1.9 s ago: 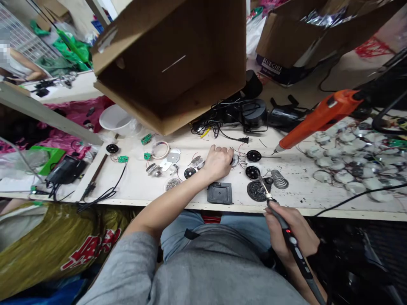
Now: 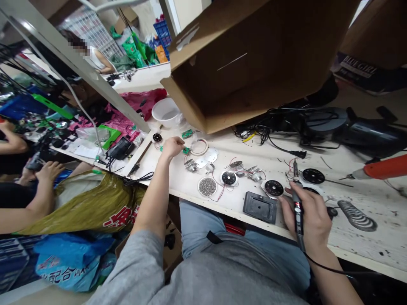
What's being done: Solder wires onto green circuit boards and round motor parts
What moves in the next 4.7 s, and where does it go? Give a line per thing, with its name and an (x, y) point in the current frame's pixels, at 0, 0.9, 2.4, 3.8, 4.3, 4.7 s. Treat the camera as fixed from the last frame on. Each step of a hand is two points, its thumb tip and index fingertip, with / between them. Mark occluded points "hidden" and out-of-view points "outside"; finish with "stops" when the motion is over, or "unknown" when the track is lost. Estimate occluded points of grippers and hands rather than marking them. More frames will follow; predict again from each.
soldering iron: (298, 206) (299, 230) (283, 191) (286, 187) (288, 196) (286, 201)
round black and white motor part: (273, 187) (273, 187) (270, 180) (277, 176) (275, 182) (267, 187)
small green circuit board: (186, 151) (227, 205) hidden hidden hidden hidden
left hand: (185, 146)/(185, 142) (234, 196)/(232, 198) (256, 194)/(254, 196) (272, 197)/(267, 197) (286, 208)/(267, 207) (276, 222)/(261, 222)
right hand: (281, 194)/(291, 181) (281, 210)/(291, 199) (267, 185)/(277, 168) (275, 181)/(284, 165) (273, 189)/(278, 170) (270, 196)/(272, 177)

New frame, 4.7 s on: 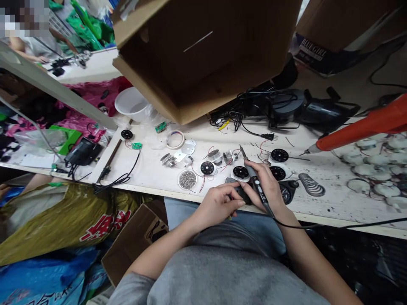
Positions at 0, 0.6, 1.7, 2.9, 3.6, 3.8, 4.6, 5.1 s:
soldering iron: (257, 183) (258, 180) (288, 210) (260, 202) (259, 202) (264, 201) (287, 227) (279, 223)
left hand: (249, 204)/(237, 206) (238, 195)/(232, 198) (232, 186)/(230, 182) (240, 197)/(234, 197) (237, 193)/(231, 178) (235, 190)/(229, 174) (230, 185)/(229, 189) (230, 184)/(230, 188)
right hand: (244, 180)/(244, 162) (244, 176)/(246, 160) (262, 190)/(266, 182) (242, 187)/(240, 181) (239, 188)/(238, 182) (246, 187)/(244, 180) (263, 207)/(258, 200) (255, 200)/(250, 195)

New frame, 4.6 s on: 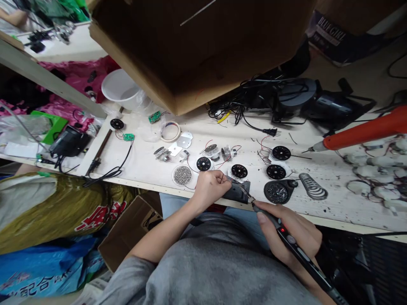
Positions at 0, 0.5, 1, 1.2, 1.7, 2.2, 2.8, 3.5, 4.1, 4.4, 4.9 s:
soldering iron: (284, 234) (276, 227) (271, 230) (267, 232) (280, 233) (290, 235) (292, 237) (287, 233) (280, 228) (278, 226) (274, 228)
right hand: (260, 211)/(255, 203) (251, 201)/(247, 196) (248, 201)/(243, 198) (247, 202)/(241, 200) (256, 207)/(249, 202) (266, 210)/(260, 202) (266, 209)/(261, 201) (263, 211)/(257, 203) (254, 200)/(248, 196) (252, 199)/(247, 195) (249, 201)/(242, 197)

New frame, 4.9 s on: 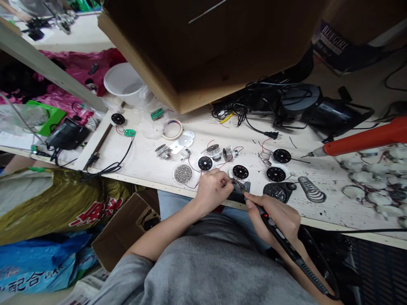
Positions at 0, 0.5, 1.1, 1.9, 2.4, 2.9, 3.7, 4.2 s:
soldering iron: (275, 229) (285, 224) (290, 214) (253, 179) (271, 192) (251, 204) (254, 217) (271, 221)
round black and white motor part: (240, 172) (240, 172) (240, 172) (242, 172) (249, 164) stops
small green circuit board: (236, 182) (235, 182) (229, 181) (210, 190) (233, 187) (231, 191) (228, 195) (228, 195)
left hand: (224, 182)/(228, 185) (224, 183)/(228, 185) (226, 181)/(227, 182) (209, 192)/(213, 191) (230, 200)/(235, 196) (228, 201)/(230, 196) unknown
right hand: (250, 201)/(244, 197) (256, 197)/(251, 194) (267, 196)/(270, 183) (238, 177)/(241, 159) (253, 185)/(261, 169) (239, 194)/(241, 184) (238, 197)/(244, 186) (251, 201)/(264, 192)

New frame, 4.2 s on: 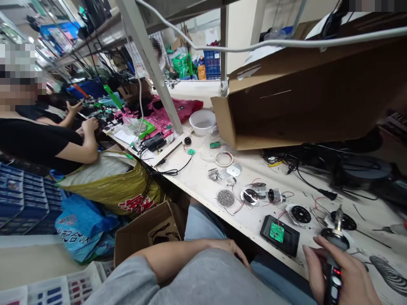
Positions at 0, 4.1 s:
left hand: (250, 280)/(240, 277) (227, 266)/(231, 267)

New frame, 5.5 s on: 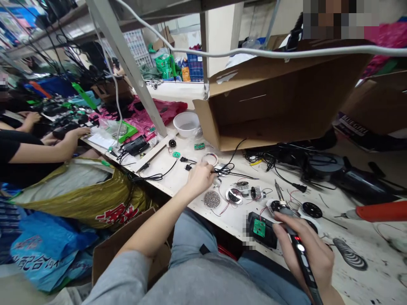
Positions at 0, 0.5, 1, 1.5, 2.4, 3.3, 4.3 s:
soldering iron: (299, 247) (264, 208) (244, 167) (251, 169) (262, 183) (275, 185) (276, 239)
bundled black power cord: (220, 171) (227, 169) (223, 163) (225, 163) (228, 173) (213, 169) (197, 200)
left hand: (216, 176)/(213, 176) (224, 171)/(220, 172) (222, 162)/(214, 162) (219, 162)/(204, 162) (217, 181)/(219, 171) (196, 172)/(194, 165) (252, 216)/(248, 216)
right hand: (276, 222)/(272, 215) (255, 194)/(250, 184) (242, 163)/(233, 156) (248, 159)/(240, 152) (250, 170)/(247, 165) (261, 172)/(255, 167) (257, 218)/(260, 216)

